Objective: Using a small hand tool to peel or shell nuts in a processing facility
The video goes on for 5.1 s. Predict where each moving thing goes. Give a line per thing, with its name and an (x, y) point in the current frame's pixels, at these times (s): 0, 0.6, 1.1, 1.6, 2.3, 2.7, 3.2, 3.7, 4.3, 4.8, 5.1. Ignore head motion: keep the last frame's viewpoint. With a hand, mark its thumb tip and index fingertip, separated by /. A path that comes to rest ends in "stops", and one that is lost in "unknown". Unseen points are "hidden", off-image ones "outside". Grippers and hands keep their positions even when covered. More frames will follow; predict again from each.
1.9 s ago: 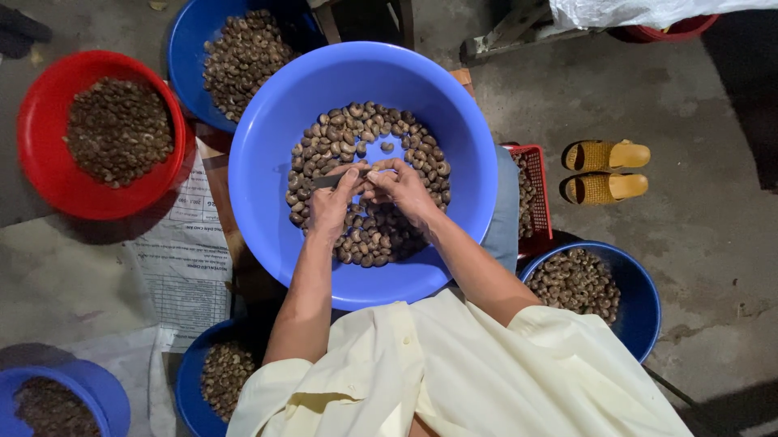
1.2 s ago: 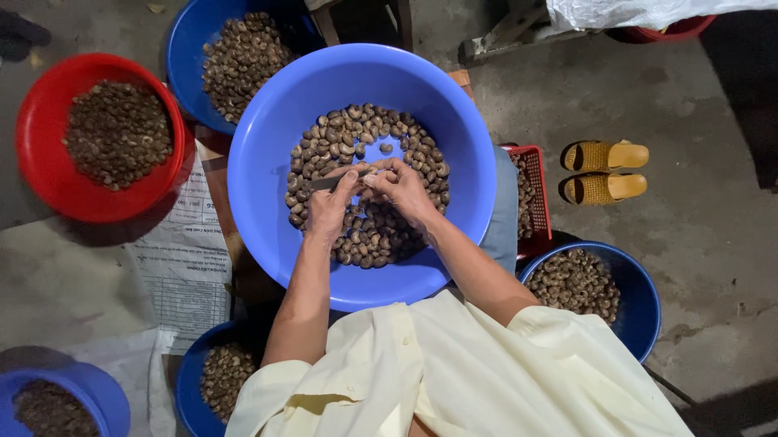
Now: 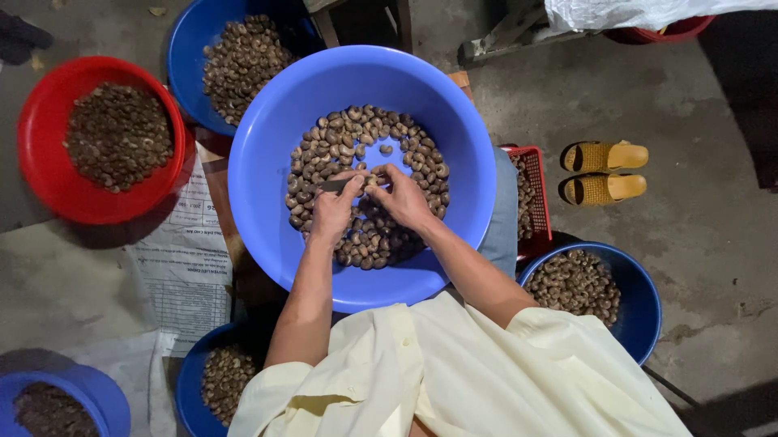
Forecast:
small dark knife: (334, 185) (334, 184) (332, 184) (328, 183) (328, 183) (327, 182) (327, 182) (328, 183) (321, 184) (311, 194) (311, 221)
brown cashew nut: (370, 180) (369, 179) (368, 179) (368, 176) (368, 177) (368, 178) (366, 177) (369, 178) (519, 172) hidden hidden
left hand: (362, 176)/(366, 172) (361, 175)/(367, 170) (360, 174)/(363, 168) (350, 171)/(360, 163) (354, 171)/(364, 167) (354, 171)/(363, 165) (353, 171)/(362, 167) (357, 172)/(363, 167) (351, 170)/(357, 167) (337, 181)/(340, 180) (340, 205)/(347, 201)
right hand: (367, 189)/(372, 171) (368, 188)/(372, 176) (367, 182)/(368, 174) (367, 178)/(370, 172) (367, 177)/(372, 170) (365, 179)/(371, 172) (365, 179)/(370, 170) (367, 179)/(370, 169) (520, 165)/(524, 160) (563, 262)/(577, 269) (570, 272)/(586, 272)

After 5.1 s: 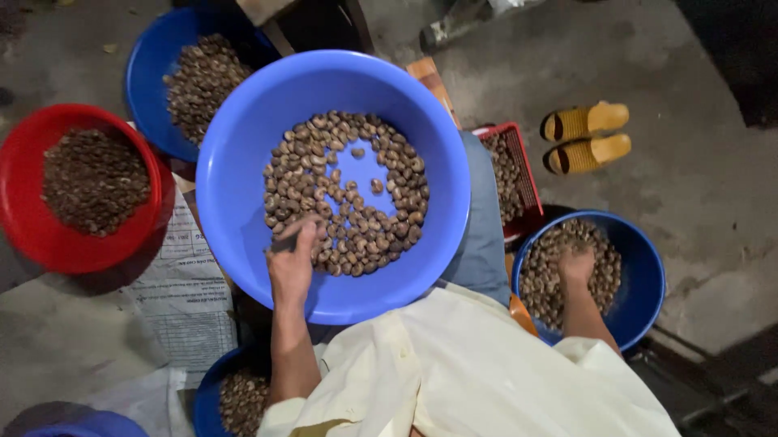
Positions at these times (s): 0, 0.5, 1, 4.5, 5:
small dark knife: (287, 242) (318, 271) (343, 292) stops
large periwinkle basin of nuts: (333, 186) (333, 186) (341, 194) (335, 196) (330, 204)
left hand: (314, 221)/(320, 216) (338, 255)/(341, 249) (354, 269)/(357, 258) (359, 271)/(359, 259) (361, 274)/(360, 264)
right hand: (563, 244)/(580, 242) (534, 174)/(551, 160) (427, 166)/(437, 131) outside (429, 138)/(438, 111)

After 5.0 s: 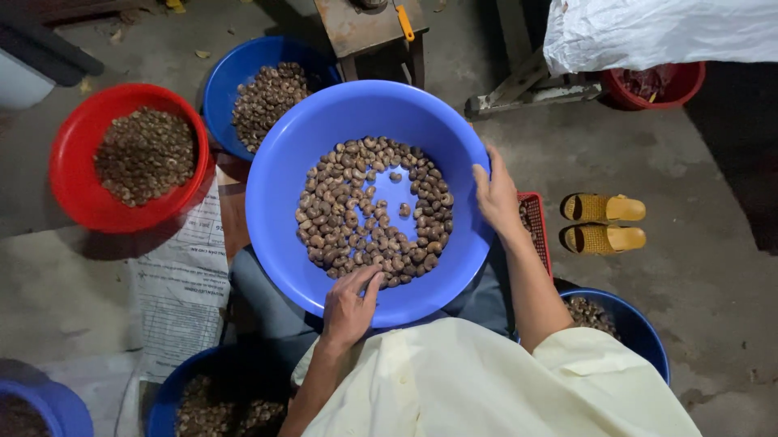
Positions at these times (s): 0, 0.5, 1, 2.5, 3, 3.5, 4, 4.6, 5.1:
small dark knife: (362, 289) (353, 227) (359, 212) (353, 208) (349, 196) (344, 196) stops
left hand: (381, 276)/(382, 268) (373, 221)/(377, 220) (368, 205)/(369, 201) (365, 203)/(366, 199) (366, 184)/(373, 180) stops
right hand: (474, 165)/(486, 145) (479, 187)/(489, 161) (394, 214)/(392, 205) (402, 225)/(409, 217) (383, 189)/(388, 187) (376, 191)/(381, 184) (381, 184)/(380, 186) (378, 186)/(380, 187) (376, 189)/(379, 188)

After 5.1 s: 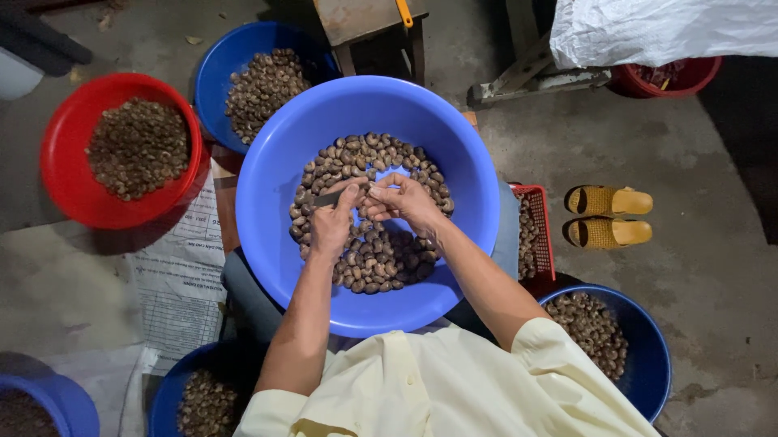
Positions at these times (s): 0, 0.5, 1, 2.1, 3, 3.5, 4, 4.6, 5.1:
small dark knife: (332, 198) (330, 198) (330, 198) (336, 199) (338, 201) (334, 199) (332, 204) (304, 217) (287, 224)
brown cashew nut: (368, 189) (372, 189) (375, 190) (376, 189) (374, 195) (410, 180) hidden hidden hidden
left hand: (354, 184)/(363, 178) (354, 185)/(362, 178) (354, 185)/(365, 180) (356, 187)/(365, 182) (362, 191)/(367, 186) (353, 187)/(356, 186) (354, 192)/(358, 188) (314, 200)/(318, 194) (297, 211)/(293, 196)
right hand: (371, 191)/(375, 189) (373, 191)/(374, 184) (371, 188)/(371, 180) (373, 190)/(367, 179) (373, 195)/(365, 182) (411, 180)/(407, 170) (575, 288)/(578, 293) (565, 328)/(572, 326) (510, 233)/(509, 221)

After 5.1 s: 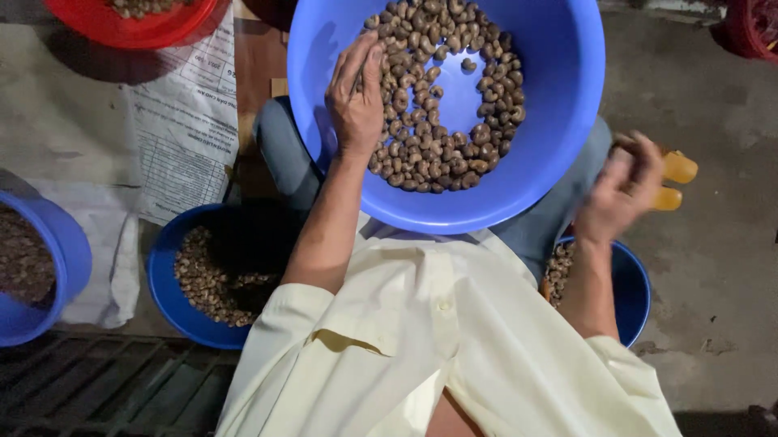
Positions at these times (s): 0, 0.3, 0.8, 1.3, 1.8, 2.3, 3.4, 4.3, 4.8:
small dark knife: (360, 78) (364, 75) (380, 76) (389, 85) (414, 76) (405, 72) (397, 67) stops
left hand: (376, 64)/(376, 41) (377, 47)/(377, 26) (395, 54)/(397, 41) (409, 68)/(408, 58) (449, 68)/(452, 62) (434, 58)/(437, 54) (429, 54)/(435, 48) stops
right hand: (625, 152)/(631, 138) (382, 118)/(371, 98) (373, 105)/(375, 69) (421, 105)/(422, 102) (440, 70)/(430, 68) (446, 63)/(440, 60) (447, 65)/(449, 53) (441, 71)/(445, 57) (440, 73)/(447, 60)

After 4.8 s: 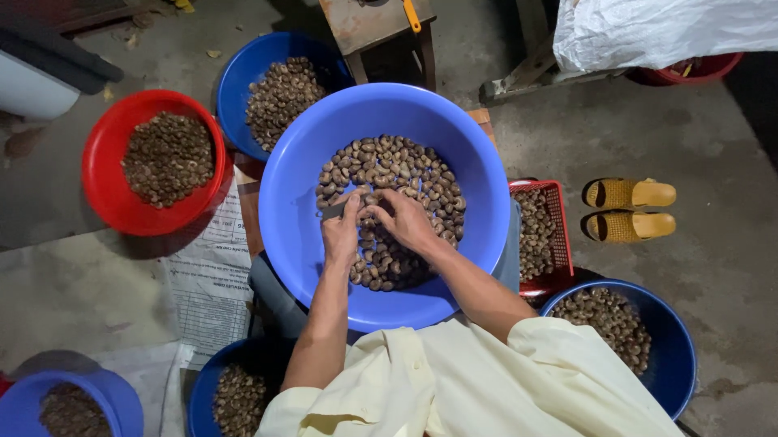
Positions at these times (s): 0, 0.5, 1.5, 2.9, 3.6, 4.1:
right hand: (369, 206)/(373, 194) (370, 204)/(369, 197) (379, 192)/(372, 193) (380, 193)/(376, 194) (375, 198)/(367, 191) (479, 192)/(475, 188)

